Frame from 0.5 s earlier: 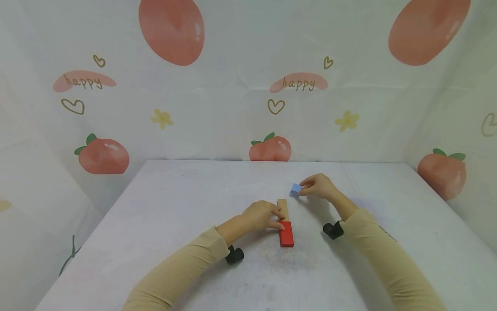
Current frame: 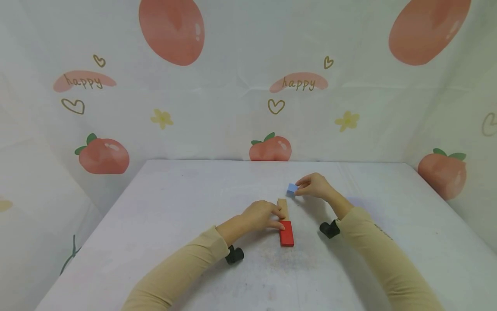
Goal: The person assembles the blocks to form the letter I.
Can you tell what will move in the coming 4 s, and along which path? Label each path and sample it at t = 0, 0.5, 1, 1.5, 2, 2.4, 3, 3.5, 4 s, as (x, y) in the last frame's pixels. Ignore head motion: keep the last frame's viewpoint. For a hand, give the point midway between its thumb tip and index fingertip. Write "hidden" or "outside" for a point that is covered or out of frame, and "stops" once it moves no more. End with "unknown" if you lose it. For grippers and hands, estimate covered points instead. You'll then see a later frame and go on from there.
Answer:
small blue cube block: (292, 190) (290, 190) (287, 191) (285, 192) (283, 192) (281, 193) (280, 192) (280, 193) hidden
right hand: (294, 191) (292, 191) (290, 191) (287, 192) (285, 192) stops

